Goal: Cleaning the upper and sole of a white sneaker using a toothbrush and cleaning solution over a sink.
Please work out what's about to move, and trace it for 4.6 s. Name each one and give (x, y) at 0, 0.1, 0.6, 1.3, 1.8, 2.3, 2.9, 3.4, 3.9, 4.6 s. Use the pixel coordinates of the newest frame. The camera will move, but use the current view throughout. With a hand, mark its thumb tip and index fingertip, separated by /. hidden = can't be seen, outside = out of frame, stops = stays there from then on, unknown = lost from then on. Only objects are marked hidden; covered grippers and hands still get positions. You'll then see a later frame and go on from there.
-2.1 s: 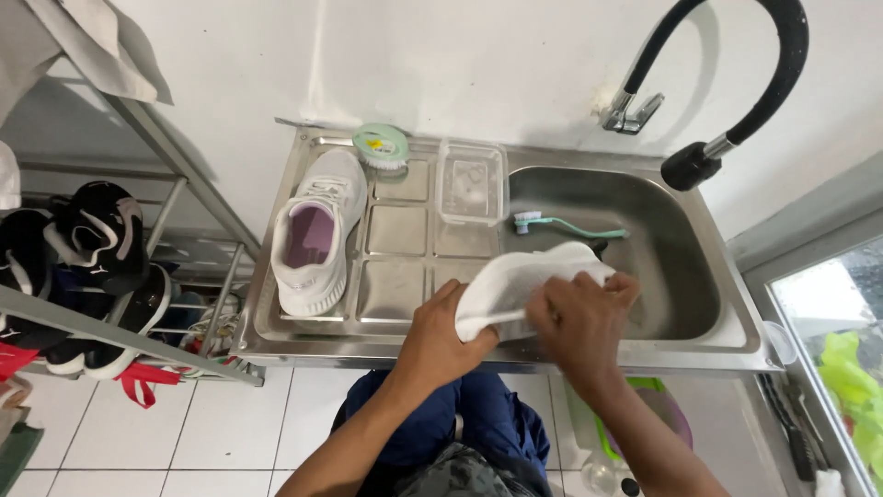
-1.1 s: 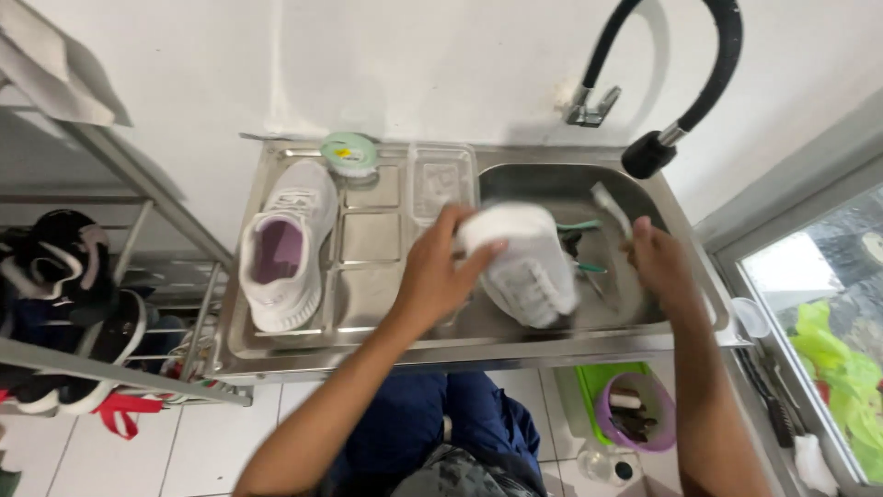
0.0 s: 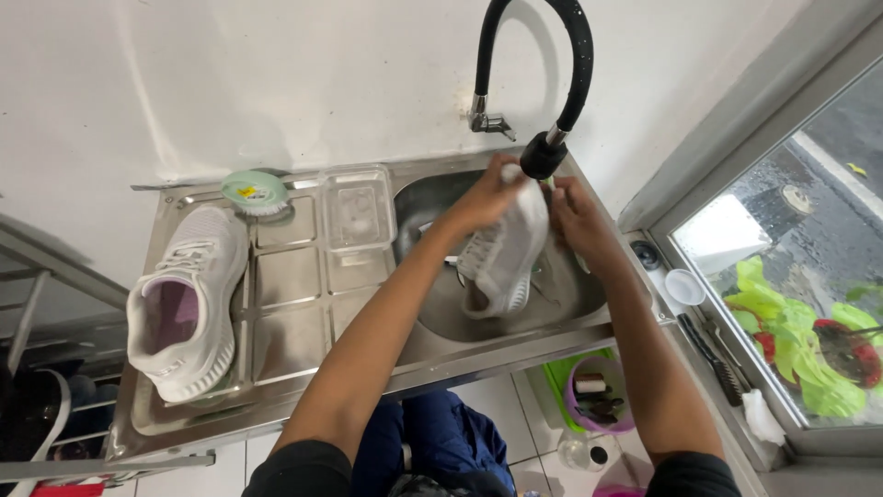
white sneaker with mint sole: (505, 248) (495, 249) (492, 250) (491, 258) (492, 273) (483, 274) (475, 267) (465, 242) (452, 250) (429, 263)
white and green toothbrush: (552, 191) (546, 197) (538, 194) (526, 190) (532, 229) (506, 190) (498, 207) (481, 221) (455, 180) (473, 194)
chrome faucet lever: (505, 130) (505, 130) (505, 130) (505, 130) (505, 130) (497, 125) (504, 106) stops
left hand: (532, 176)/(523, 167) (500, 167)/(497, 163) (510, 164)/(503, 160) (497, 160)/(500, 168) (499, 252)/(481, 211) (499, 254)/(478, 212) (477, 242)/(472, 199) (473, 259)/(467, 197) (457, 265)/(460, 198) (426, 205)/(440, 190)
right hand: (556, 188)/(546, 190) (544, 194)/(536, 200) (530, 186)/(520, 204) (533, 187)/(523, 213) (509, 203)/(500, 222) (530, 106)/(496, 146) (502, 221)/(503, 209) (484, 242)/(484, 227) (459, 187)/(449, 176) (486, 197)/(479, 205)

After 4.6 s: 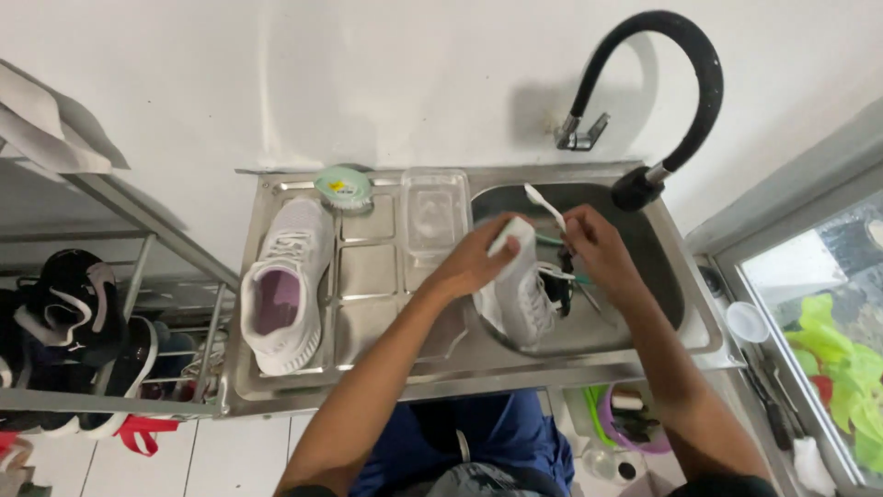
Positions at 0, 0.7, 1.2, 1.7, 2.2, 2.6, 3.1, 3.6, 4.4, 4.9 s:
white sneaker with mint sole: (515, 286) (540, 300) (538, 299) (533, 298) (539, 294) (542, 292) (534, 292) (544, 301) (549, 314) (546, 311)
white and green toothbrush: (557, 217) (598, 261) (593, 260) (569, 271) (572, 271) (591, 261) (593, 238) (583, 251) (591, 275) (581, 272)
left hand: (524, 234)/(530, 215) (544, 244)/(568, 241) (537, 244)/(565, 242) (531, 240)/(558, 242) (545, 229)/(557, 233) (552, 231)/(561, 237) (536, 220)/(544, 228) (539, 236)/(554, 236) (548, 326)/(554, 268) (550, 321)/(557, 263)
right hand: (571, 222)/(561, 228) (614, 232)/(614, 251) (615, 234)/(616, 250) (581, 238)/(589, 264) (587, 239)/(593, 271) (616, 220)/(619, 249) (557, 233)/(578, 251) (587, 222)/(600, 245) (612, 244)/(614, 275) (594, 232)/(606, 263)

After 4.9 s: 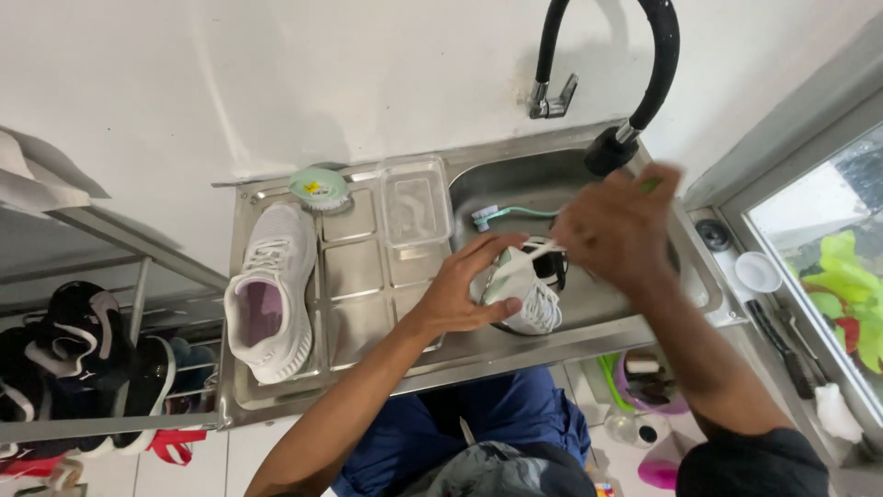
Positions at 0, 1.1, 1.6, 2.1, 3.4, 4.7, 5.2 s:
white sneaker with mint sole: (520, 290) (525, 285) (523, 288) (506, 290) (503, 307) (489, 299) (484, 297)
white and green toothbrush: (555, 246) (554, 251) (564, 245) (533, 265) (525, 276) (498, 235) (507, 273)
left hand: (525, 300)/(527, 240) (534, 320)/(530, 235) (533, 322)/(527, 239) (509, 328)/(487, 229) (512, 357)/(503, 261) (497, 342)/(471, 266) (499, 342)/(469, 266)
right hand: (564, 203)/(579, 233) (564, 220)/(584, 234) (586, 202)/(601, 233) (540, 234)/(538, 264) (546, 245)/(567, 267) (496, 240)/(484, 239) (512, 247)/(534, 288)

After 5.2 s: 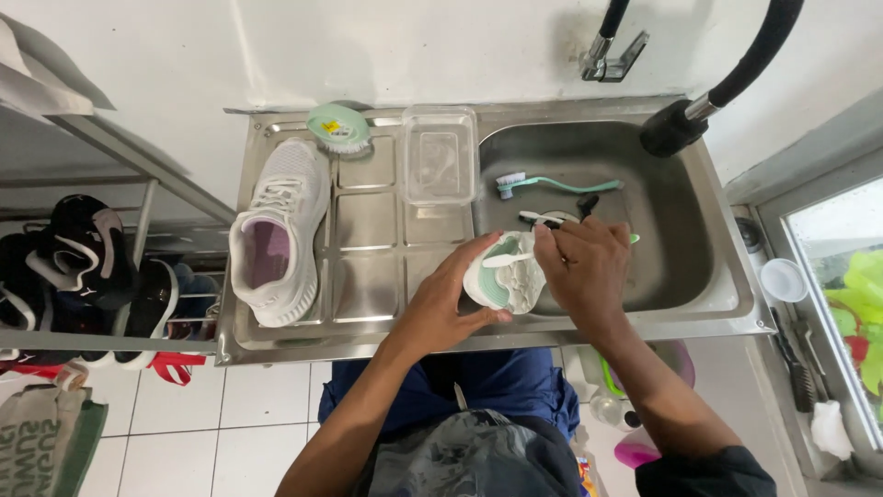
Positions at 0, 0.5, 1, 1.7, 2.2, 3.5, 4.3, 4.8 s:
white sneaker with mint sole: (506, 273) (508, 266) (512, 267) (503, 266) (490, 274) (487, 283) stops
white and green toothbrush: (541, 253) (582, 226) (585, 250) stops
thin white cleaning pick: (624, 274) (624, 274) (624, 274) (625, 252) (522, 208) (489, 201) (483, 209) (492, 206)
left hand: (515, 322)/(494, 238) (502, 312)/(483, 234) (507, 317)/(482, 241) (494, 311)/(479, 237) (502, 310)/(476, 234) (503, 315)/(481, 243) stops
right hand: (543, 222)/(558, 270) (600, 221)/(599, 247) (606, 242)/(613, 246) (658, 258)/(660, 271) (506, 242)/(502, 242) (493, 228)/(495, 237) (493, 237)/(494, 245) (498, 235)/(496, 242)

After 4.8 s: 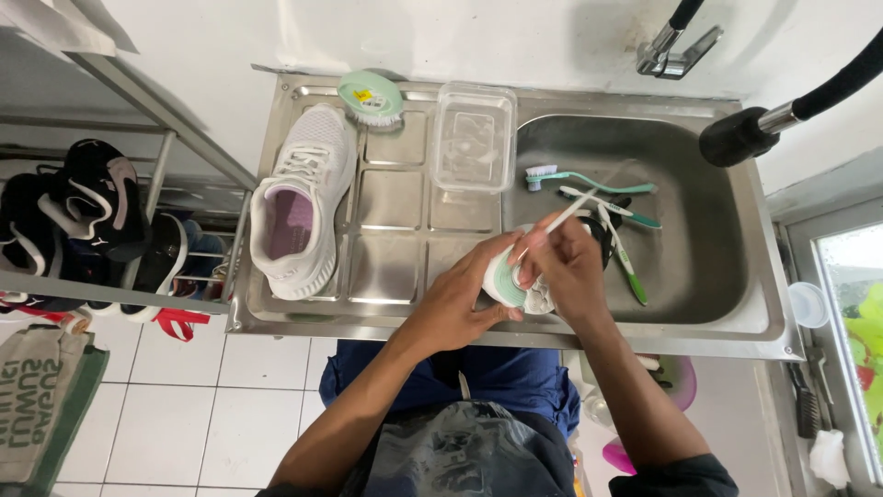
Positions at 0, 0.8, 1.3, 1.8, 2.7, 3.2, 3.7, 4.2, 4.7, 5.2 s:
thin white cleaning pick: (571, 208) (566, 215) (577, 207) (580, 214) (576, 218) (581, 221) (571, 228) (571, 223) (584, 216) (600, 222)
right hand: (534, 231)/(529, 237) (529, 236)/(526, 242) (542, 228)/(536, 235) (548, 223)/(539, 236) (538, 232)/(533, 245) (544, 238)/(536, 250) (534, 245)/(528, 256) (539, 236)/(530, 249) (553, 223)/(543, 235) (574, 218)/(567, 230)

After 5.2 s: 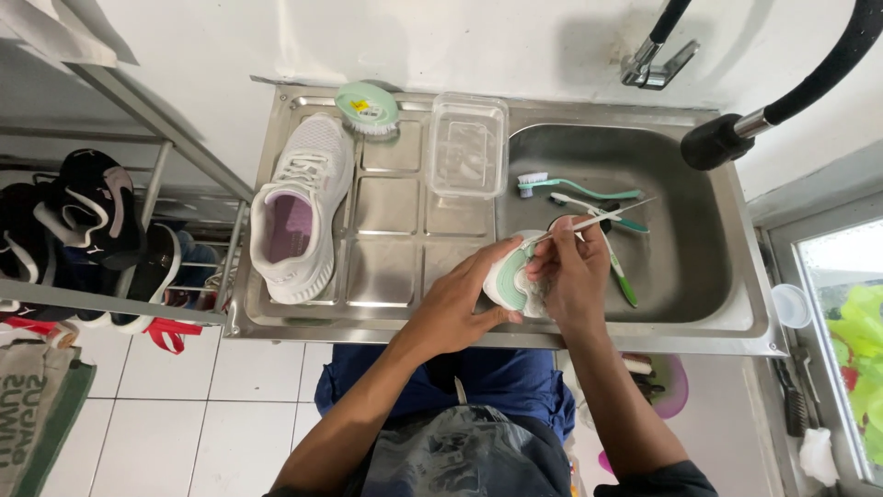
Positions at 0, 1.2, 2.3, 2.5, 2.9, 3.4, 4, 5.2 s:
white sneaker with mint sole: (517, 277) (523, 275) (585, 238) (597, 233) (613, 233) (593, 229) (589, 221) (588, 223)
thin white cleaning pick: (590, 222) (578, 232) (699, 90) (721, 65) (750, 143) (695, 174) (672, 185) (674, 185)
chrome faucet lever: (679, 59) (679, 59) (679, 59) (683, 62) (680, 79) stops
left hand: (526, 320)/(515, 243) (525, 317)/(515, 241) (600, 192)/(612, 143) (623, 163)/(649, 154) (662, 153)/(673, 159) (595, 153)/(626, 158) (591, 156)/(622, 163) (587, 154)/(620, 166)
right hand: (566, 219)/(559, 231) (546, 244)/(537, 257) (719, 96)/(697, 91) (720, 45)/(687, 50) (765, 133)/(725, 145) (673, 169)/(652, 174) (639, 182)/(620, 191) (642, 179)/(623, 190)

